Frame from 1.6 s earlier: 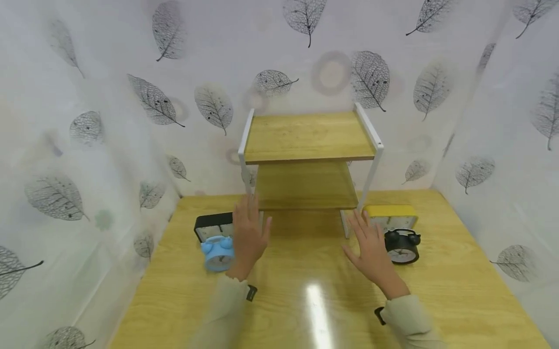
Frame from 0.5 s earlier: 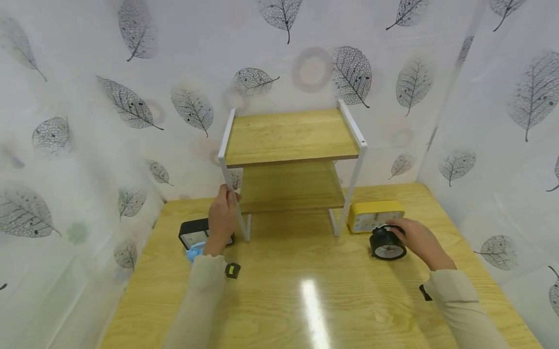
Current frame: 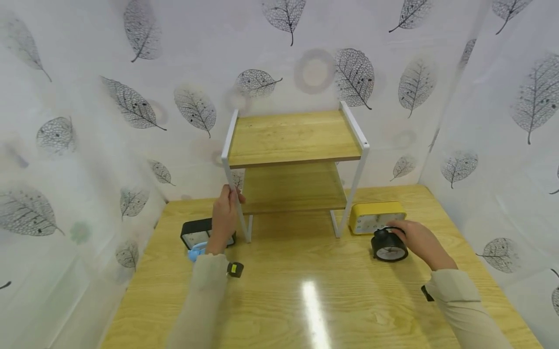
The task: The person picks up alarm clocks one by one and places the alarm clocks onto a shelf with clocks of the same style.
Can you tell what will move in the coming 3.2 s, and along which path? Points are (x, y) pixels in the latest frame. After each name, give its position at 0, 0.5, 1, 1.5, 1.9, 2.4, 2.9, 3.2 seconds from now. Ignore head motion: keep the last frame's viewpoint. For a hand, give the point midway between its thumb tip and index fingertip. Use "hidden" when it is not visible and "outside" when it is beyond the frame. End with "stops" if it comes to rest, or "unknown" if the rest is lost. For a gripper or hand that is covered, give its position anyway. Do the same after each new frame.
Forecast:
black round twin-bell alarm clock: (389, 246) (389, 247) (388, 245) (402, 219) (405, 174) (394, 122) (351, 99) (309, 105)
right hand: (390, 230) (390, 230) (392, 225) (404, 192) (410, 144) (404, 83) (356, 55) (310, 64)

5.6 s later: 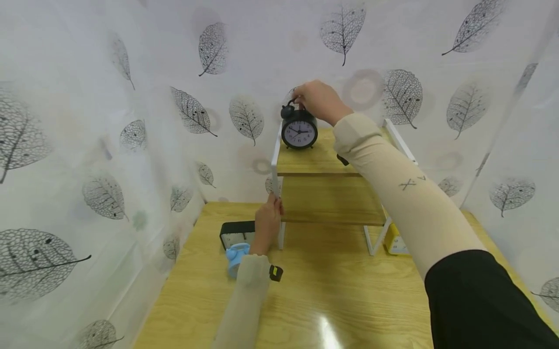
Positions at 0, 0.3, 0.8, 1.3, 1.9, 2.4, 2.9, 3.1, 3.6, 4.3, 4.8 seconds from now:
right hand: (293, 99) (294, 100) (293, 101) (293, 101) (293, 100) (294, 101) (293, 99) (294, 99) (311, 93) (406, 140) (424, 194)

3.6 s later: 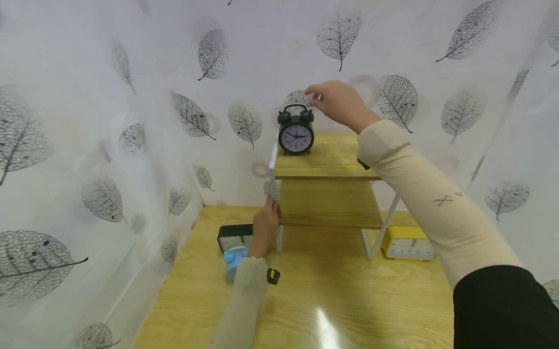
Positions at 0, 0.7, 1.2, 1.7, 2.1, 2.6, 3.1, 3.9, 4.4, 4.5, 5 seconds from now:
light blue round twin-bell alarm clock: (237, 263) (237, 263) (237, 263) (237, 263) (237, 263) (237, 263) (241, 263) (242, 263) (243, 254) (243, 249) (257, 230)
left hand: (278, 205) (280, 205) (280, 205) (260, 206) (241, 232) (244, 246) (244, 248) (245, 248) (243, 235) (244, 231) (258, 206)
right hand: (308, 98) (401, 144) (419, 197) (392, 215) (389, 218) (386, 218) stops

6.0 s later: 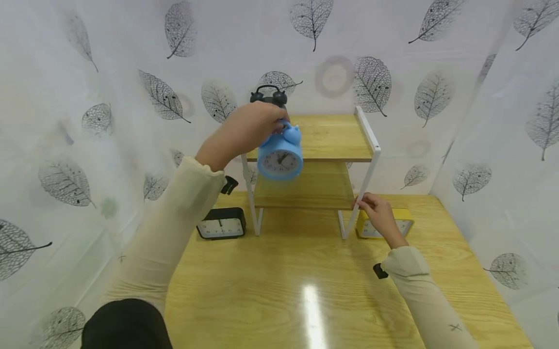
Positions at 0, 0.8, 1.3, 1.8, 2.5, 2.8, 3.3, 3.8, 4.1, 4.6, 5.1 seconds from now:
light blue round twin-bell alarm clock: (280, 157) (313, 134) (318, 125) (321, 120) (326, 119) (330, 118) (330, 118) (330, 117) (333, 117) (338, 117) (339, 118)
left hand: (286, 128) (322, 102) (327, 95) (331, 91) (335, 89) (341, 89) (339, 86) (336, 86) (339, 85) (344, 84) (335, 87)

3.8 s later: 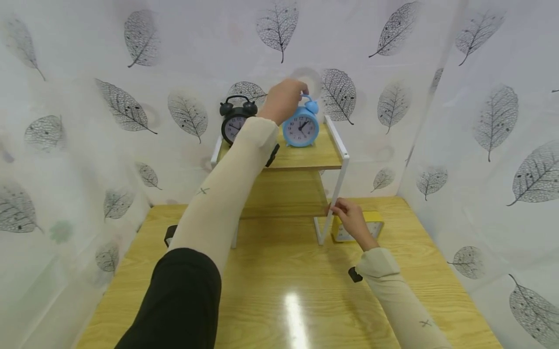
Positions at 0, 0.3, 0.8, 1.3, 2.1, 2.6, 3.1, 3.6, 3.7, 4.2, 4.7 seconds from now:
black rectangular alarm clock: (172, 238) (172, 238) (172, 238) (172, 238) (172, 238) (172, 238) (172, 238) (192, 238) stops
left hand: (304, 96) (307, 95) (312, 94) (303, 97) (223, 199) (175, 229) (164, 236) (164, 236) (165, 236) (170, 235) (172, 236)

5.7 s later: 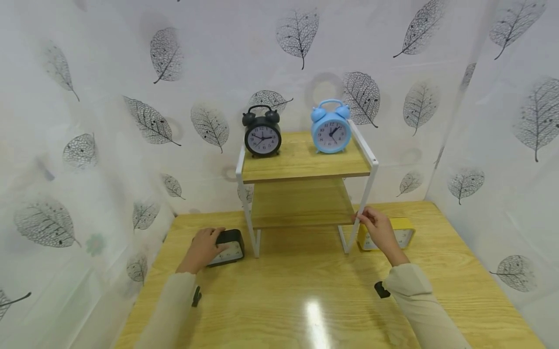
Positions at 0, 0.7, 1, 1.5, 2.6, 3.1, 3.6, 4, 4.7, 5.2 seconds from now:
black rectangular alarm clock: (218, 247) (219, 248) (218, 248) (218, 248) (219, 249) (217, 249) (212, 243) (207, 230) (229, 196) (253, 190)
left hand: (226, 238) (224, 241) (222, 241) (221, 241) (220, 242) (220, 242) (215, 238) (209, 222) (231, 186) (255, 180)

